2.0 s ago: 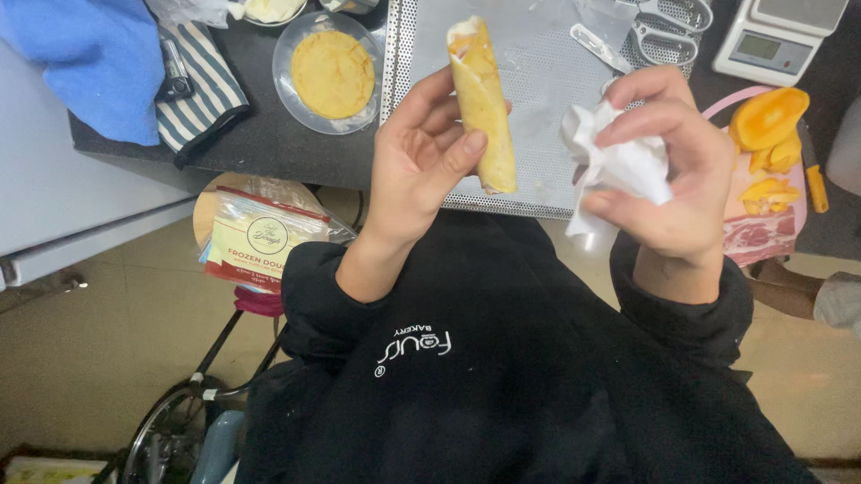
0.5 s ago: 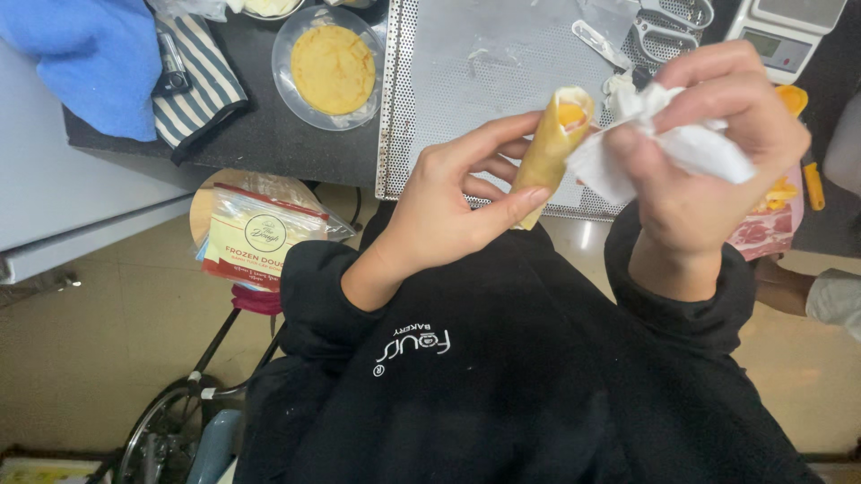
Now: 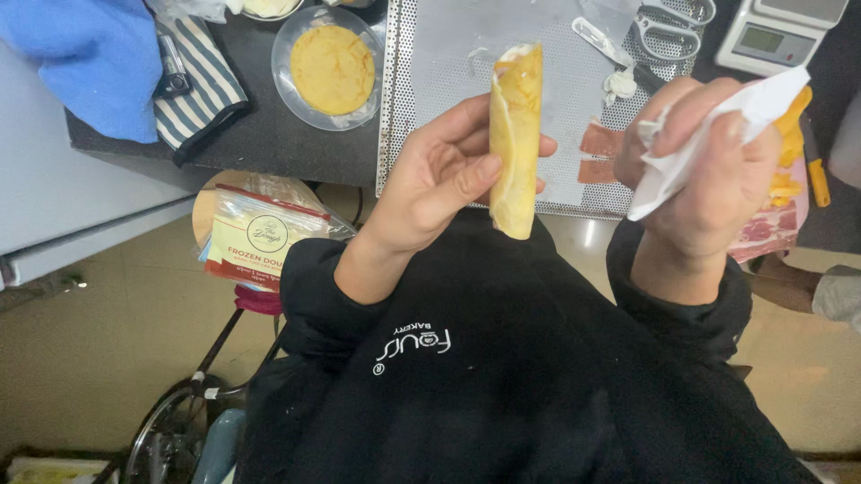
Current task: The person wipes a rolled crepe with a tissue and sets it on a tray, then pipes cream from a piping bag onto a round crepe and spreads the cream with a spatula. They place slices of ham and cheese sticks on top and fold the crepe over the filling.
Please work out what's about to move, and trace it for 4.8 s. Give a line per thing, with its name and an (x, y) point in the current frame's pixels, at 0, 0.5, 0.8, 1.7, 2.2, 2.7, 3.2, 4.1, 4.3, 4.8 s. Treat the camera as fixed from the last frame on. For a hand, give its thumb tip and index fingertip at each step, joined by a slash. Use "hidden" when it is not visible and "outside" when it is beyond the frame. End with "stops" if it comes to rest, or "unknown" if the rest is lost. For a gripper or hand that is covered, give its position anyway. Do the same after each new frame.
rolled filled crepe: (515, 140) (533, 137) (539, 136) (487, 78) (498, 80) (520, 96) (537, 101) (521, 103) (499, 98) (438, 67)
crumpled white tissue: (706, 137) (621, 157) (619, 134) (614, 179) (622, 120) (620, 91) (559, 143) (773, 35) (768, 31) hidden
left hand: (491, 167)/(519, 94) (524, 170)/(518, 94) (534, 178)/(529, 92) (482, 109)/(468, 44) (465, 93)/(483, 45) (509, 131)/(523, 70) (534, 172)/(527, 74) (508, 132)/(521, 85) (488, 114)/(505, 86) (429, 76)/(447, 62)
right hand: (721, 123)/(664, 145) (586, 147)/(607, 131) (570, 127)/(596, 112) (587, 169)/(609, 149) (604, 125)/(619, 96) (633, 81)/(645, 61) (552, 144)/(597, 135) (754, 50)/(776, 36) (776, 55)/(780, 47) unknown

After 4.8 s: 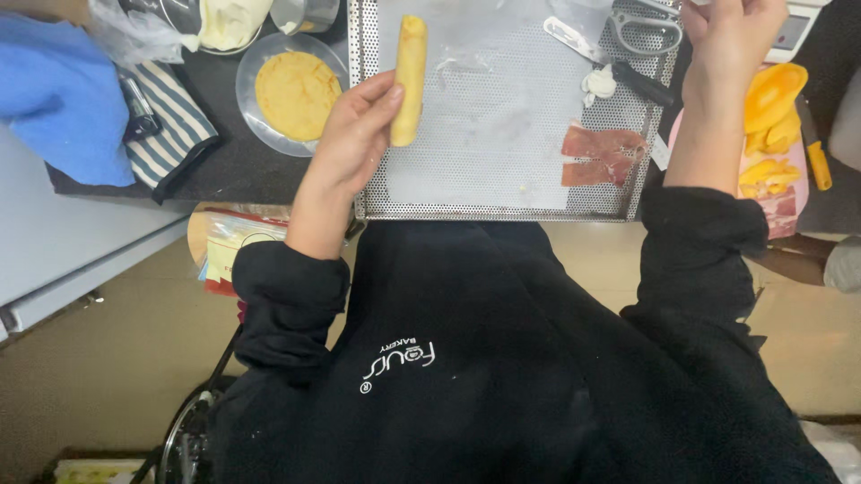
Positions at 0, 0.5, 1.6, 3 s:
rolled filled crepe: (408, 81) (411, 59) (436, 78) (364, 123)
left hand: (398, 92)/(417, 74) (392, 74)/(418, 52) (428, 87)/(439, 53) (381, 128)/(370, 98)

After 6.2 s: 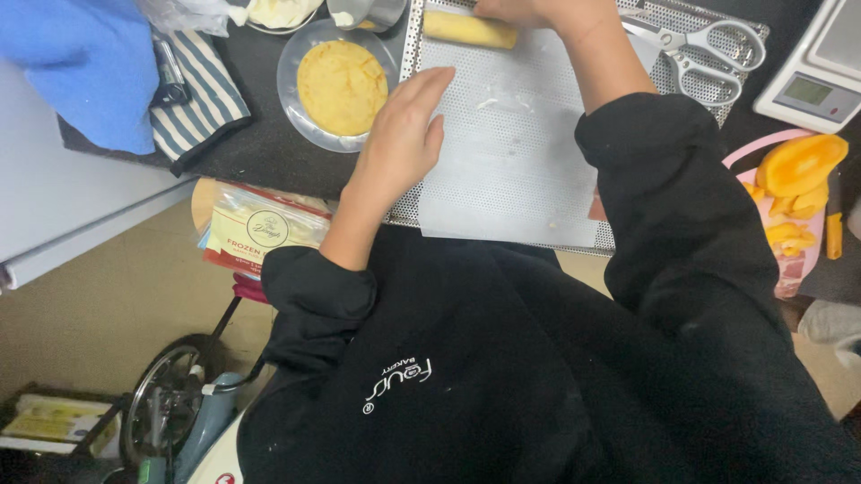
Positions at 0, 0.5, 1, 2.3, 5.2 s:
round flat crepe: (342, 87) (342, 87) (344, 84) (466, 159) outside
left hand: (436, 119)/(449, 68) (444, 149)/(450, 112) (367, 115)/(355, 98) (431, 136)/(442, 134) (425, 156)/(436, 150)

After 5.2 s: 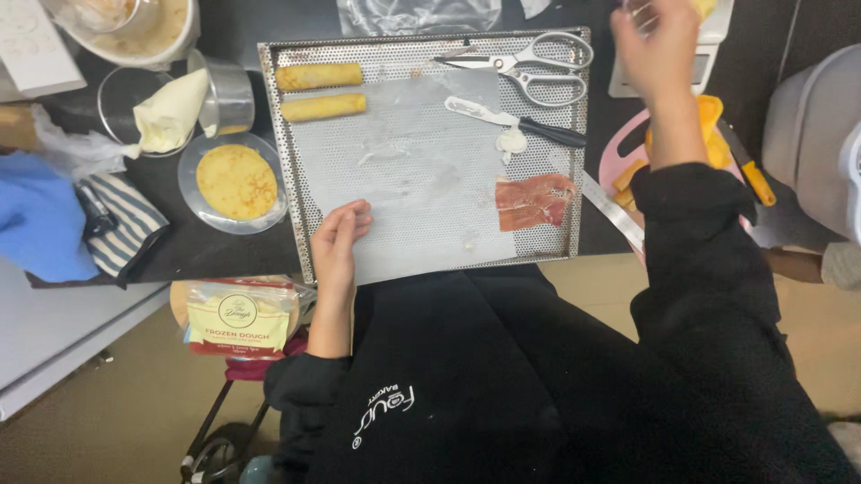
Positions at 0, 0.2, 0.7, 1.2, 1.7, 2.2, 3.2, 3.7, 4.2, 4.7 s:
round flat crepe: (697, 7) outside stops
piping bag of cream: (168, 114) (168, 114) (198, 96) (169, 78) (513, 175) (833, 203) hidden hidden (727, 8) (722, 29)
left hand: (350, 212)/(362, 203) (343, 213)/(365, 206) (205, 120)/(164, 76) (178, 98)/(150, 76) (496, 164)/(520, 163) (624, 134)/(643, 107) (581, 214)/(594, 191) (503, 229)/(513, 203) (508, 226)/(518, 201) (514, 229)/(526, 200)
right hand: (616, 10)/outside (514, 84)/(515, 72) (411, 151)/(406, 142) (417, 165)/(411, 150) (493, 211)/(537, 143) outside unknown

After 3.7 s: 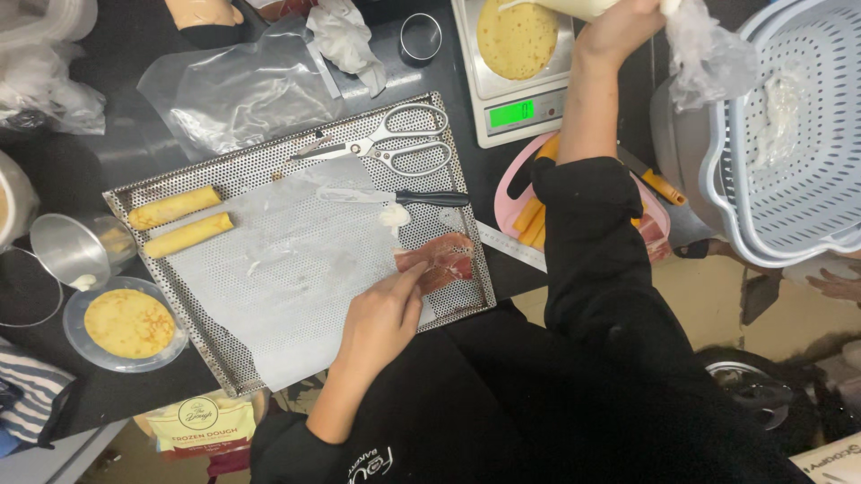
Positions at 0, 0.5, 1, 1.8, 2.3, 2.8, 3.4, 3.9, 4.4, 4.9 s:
piping bag of cream: hidden (578, 32) (572, 61) (663, 141) (638, 145) (216, 328) (48, 282) (16, 311) (12, 347) (12, 347)
black-handled offset spatula: (393, 196) (393, 196) (393, 196) (393, 196) (393, 196) (393, 196) (393, 196) (415, 170) (542, 94) (579, 16)
left hand: (417, 293)/(422, 264) (421, 289)/(427, 261) (428, 292)/(433, 260) (413, 308)/(421, 280) (421, 307)/(430, 280) (219, 303)/(226, 271) (91, 266)/(42, 259) (66, 299)/(11, 288) (395, 146)/(401, 129) (472, 60)/(478, 42)

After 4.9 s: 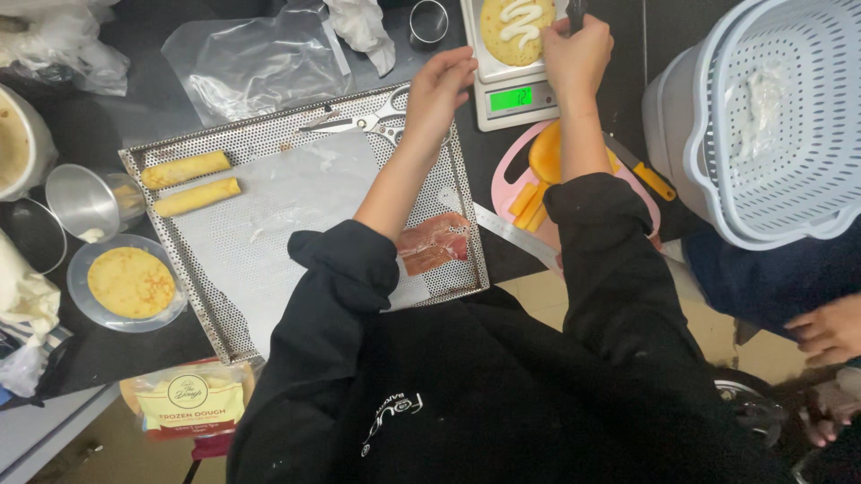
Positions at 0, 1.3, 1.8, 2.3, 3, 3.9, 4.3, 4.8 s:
round flat crepe: (517, 26) (360, 216) (297, 229) (291, 240) (295, 247) (265, 241) (279, 246) (272, 237)
black-handled offset spatula: (576, 11) (465, 134) (385, 213) (360, 245) (381, 215) (373, 244) (353, 239) (373, 243)
left hand: (475, 47)/(481, 33) (315, 181)/(373, 156) (282, 198)/(310, 165) (281, 201)/(311, 171) (284, 204)/(315, 175) (253, 201)/(283, 168) (275, 201)/(310, 169) (256, 194)/(289, 157)
right hand: (547, 10)/(558, 19) (437, 157)/(441, 144) (442, 232)/(435, 207) (422, 259)/(405, 236) (437, 236)/(427, 207) (427, 261)/(416, 234) (413, 250)/(400, 225) (425, 255)/(413, 229)

